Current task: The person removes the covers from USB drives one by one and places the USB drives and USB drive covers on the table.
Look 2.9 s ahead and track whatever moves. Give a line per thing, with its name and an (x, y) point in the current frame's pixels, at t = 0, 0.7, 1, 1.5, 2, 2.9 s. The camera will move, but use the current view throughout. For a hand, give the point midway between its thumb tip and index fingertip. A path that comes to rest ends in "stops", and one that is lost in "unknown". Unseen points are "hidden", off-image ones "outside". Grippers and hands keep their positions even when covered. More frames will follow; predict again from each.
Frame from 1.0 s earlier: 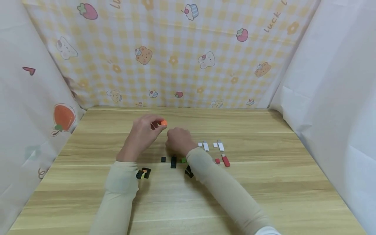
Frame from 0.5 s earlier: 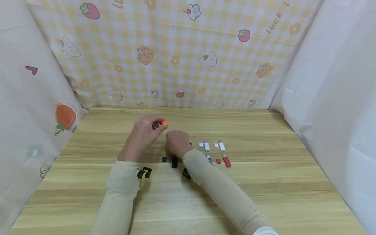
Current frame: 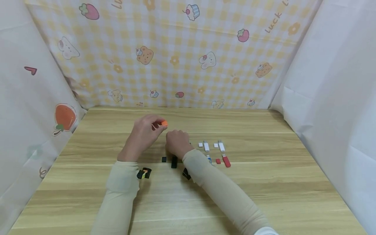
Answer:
orange USB drive cap: (164, 123) (163, 129) (165, 133) (167, 141) (165, 142) (165, 143)
left hand: (163, 125) (162, 131) (164, 135) (165, 143) stops
right hand: (169, 145) (184, 135) (190, 133) (194, 132) stops

